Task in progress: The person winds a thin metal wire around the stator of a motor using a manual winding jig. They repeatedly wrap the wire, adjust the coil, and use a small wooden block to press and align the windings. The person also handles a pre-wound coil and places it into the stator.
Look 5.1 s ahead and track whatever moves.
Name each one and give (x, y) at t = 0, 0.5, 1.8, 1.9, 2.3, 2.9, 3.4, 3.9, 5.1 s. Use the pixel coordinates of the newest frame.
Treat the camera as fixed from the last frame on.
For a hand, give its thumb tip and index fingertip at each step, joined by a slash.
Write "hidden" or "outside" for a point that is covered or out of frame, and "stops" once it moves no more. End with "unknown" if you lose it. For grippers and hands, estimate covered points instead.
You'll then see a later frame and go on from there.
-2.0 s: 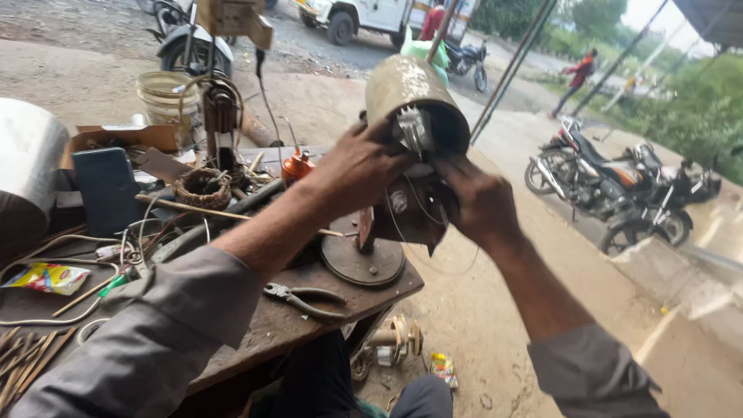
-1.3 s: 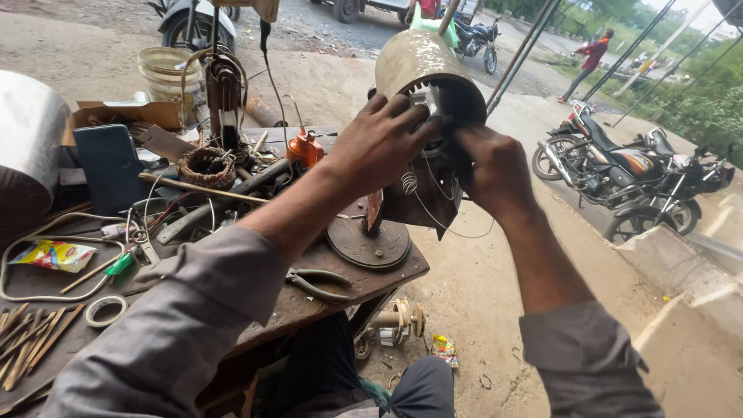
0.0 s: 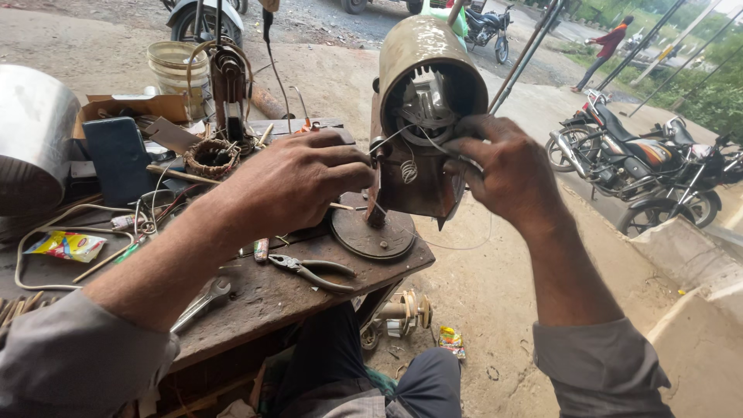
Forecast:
rusty metal swivel jig: (416, 183) (416, 183) (386, 167) (401, 175) (401, 180) (418, 182) stops
left hand: (340, 185)/(373, 179) (349, 170)/(349, 144) (416, 231)/(411, 184) (426, 246)/(434, 193) (422, 274)/(447, 224) (403, 121)/(404, 108) (395, 142)/(442, 101) (403, 128)/(416, 118) (388, 102)/(376, 57)
right hand: (453, 167)/(449, 147) (468, 136)/(483, 118) (485, 227)/(495, 217) (459, 193)/(479, 166) (408, 156)/(422, 115) (397, 118)/(421, 104) (422, 139)/(426, 117) (422, 132)/(435, 117) (413, 145)/(429, 112)

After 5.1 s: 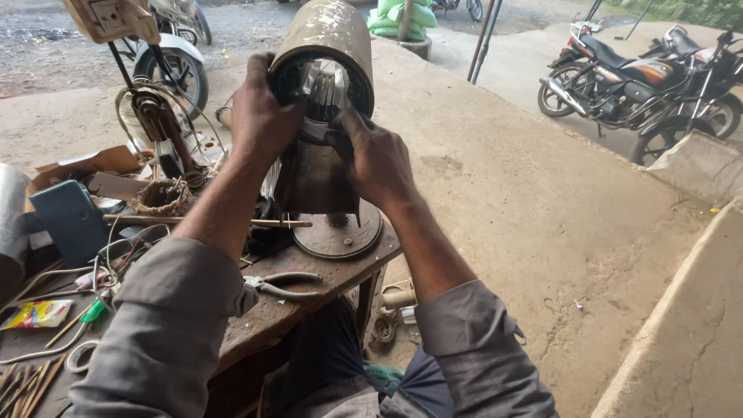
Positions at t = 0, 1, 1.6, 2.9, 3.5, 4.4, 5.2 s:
cylindrical motor stator: (324, 66) (327, 64) (325, 62) (324, 62) (324, 66) (326, 83) (326, 73)
left hand: (302, 101)/(275, 59) (299, 119)/(315, 102) (312, 123)/(318, 110) (314, 123)/(318, 97) (306, 121)/(310, 110) (306, 140)/(309, 124) (323, 141)/(321, 114)
right hand: (327, 139)/(332, 101) (336, 138)/(340, 102) (335, 137)/(339, 109) (337, 140)/(343, 106) (332, 132)/(332, 115) (349, 117)/(341, 120) (354, 134)/(352, 112)

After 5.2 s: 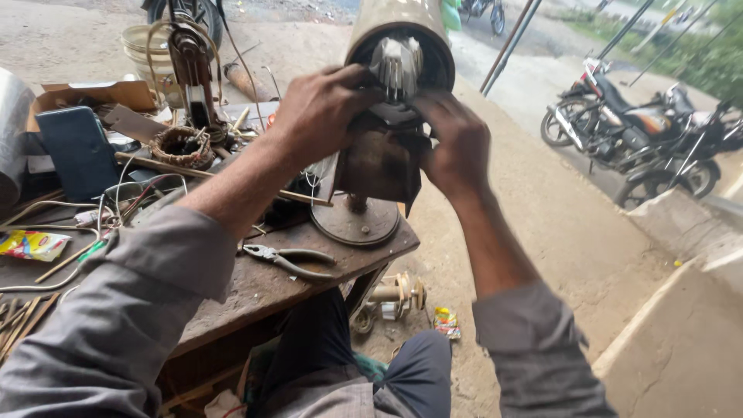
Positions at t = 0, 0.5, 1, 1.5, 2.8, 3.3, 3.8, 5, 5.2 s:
rusty metal swivel jig: (378, 165) (375, 164) (376, 162) (373, 165) (425, 164) (412, 160) (412, 162) (410, 156) (410, 156)
thin metal wire: hidden hidden hidden hidden (466, 221) (470, 228) (484, 174) stops
left hand: (376, 124)/(382, 96) (377, 112)/(380, 89) (378, 99)/(370, 72) (364, 86)/(342, 51) (395, 69)/(383, 49) (365, 98)/(358, 67) (383, 117)/(376, 113) (321, 8)/(316, 4) (347, 31)/(350, 24)
right hand: (411, 123)/(417, 102) (408, 116)/(446, 67) (404, 100)/(452, 65) (392, 106)/(417, 91) (483, 180)/(478, 173) (558, 134)/(559, 127) (455, 113)/(442, 96) (424, 130)/(416, 110) (427, 134)/(413, 109)

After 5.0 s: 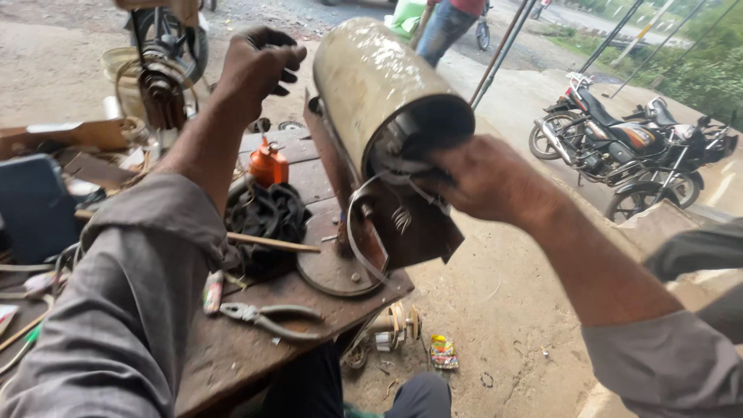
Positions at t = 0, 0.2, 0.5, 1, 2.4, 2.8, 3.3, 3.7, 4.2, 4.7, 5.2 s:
cylindrical motor stator: (391, 102) (386, 114) (383, 120) (386, 120) (391, 127) (350, 133) (356, 127) (361, 120) (370, 110) (386, 112) (383, 104)
rusty metal swivel jig: (406, 226) (406, 226) (406, 226) (406, 226) (406, 226) (406, 226) (392, 224) (381, 223) (366, 221) (380, 241) (376, 262)
left hand: (304, 49)/(298, 44) (333, 70)/(336, 61) (342, 88)/(344, 84) (349, 102)/(348, 102) (347, 102)/(353, 98) (326, 99)/(328, 94) unknown
right hand: (418, 184)/(409, 162) (421, 190)/(405, 162) (419, 198)/(407, 175) (429, 196)/(422, 172) (429, 205)/(424, 183) (414, 212)/(410, 188) unknown

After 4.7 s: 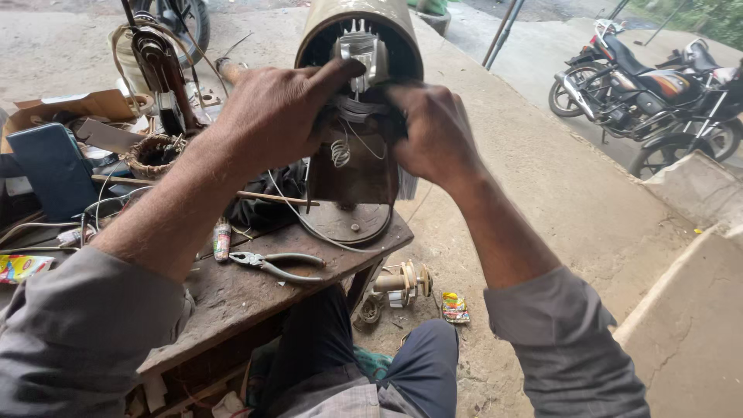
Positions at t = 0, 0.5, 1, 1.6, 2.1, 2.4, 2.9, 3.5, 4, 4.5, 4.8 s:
cylindrical motor stator: (360, 49) (356, 43) (365, 65) (363, 80) (359, 57) (357, 41) (352, 45) (358, 38) (359, 43) (358, 50) (361, 49)
rusty metal swivel jig: (352, 168) (345, 184) (345, 184) (345, 184) (345, 184) (345, 184) (345, 184) (346, 170) (350, 172) stops
thin metal wire: (366, 250) (366, 250) (366, 250) (366, 250) (366, 250) (366, 250) (383, 274) (389, 301) stops
left hand: (339, 127)/(354, 67) (343, 128)/(348, 58) (355, 120)/(324, 55) (355, 145)/(345, 99) (363, 184)/(340, 131) (353, 182)/(345, 122) (329, 133)/(330, 87) (324, 126)/(325, 111) (326, 122)/(320, 109) (335, 115)/(323, 104) (332, 125)/(326, 112)
right hand: (368, 125)/(372, 100) (382, 107)/(374, 97) (402, 89)/(393, 91) (404, 114)/(381, 102) (400, 139)/(399, 134) (394, 130)/(393, 91) (385, 144)/(397, 130) (355, 122)/(342, 97) (352, 114)/(338, 95) (359, 125)/(344, 98) (364, 118)/(349, 96)

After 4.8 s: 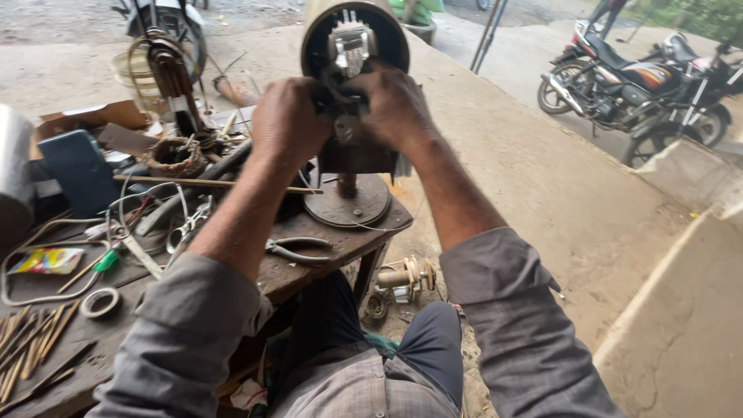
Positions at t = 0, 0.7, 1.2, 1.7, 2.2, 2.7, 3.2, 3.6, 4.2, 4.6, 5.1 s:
left hand: (332, 110)/(326, 99) (347, 94)/(339, 93) (337, 101)/(336, 98) (362, 121)/(348, 112) (322, 73)/(331, 90) (339, 83)/(342, 95) (249, 186)/(241, 181) (318, 111)/(313, 88) (359, 98)/(371, 63) (371, 102)/(371, 68) (369, 126)/(376, 67)
right hand: (360, 106)/(345, 86) (367, 107)/(350, 82) (361, 105)/(351, 77) (360, 101)/(356, 80) (363, 98)/(360, 73) (354, 100)/(357, 86) (399, 108)/(404, 96) (369, 128)/(394, 130) (388, 101)/(395, 94) (391, 115)/(393, 101) (402, 135)/(384, 104)

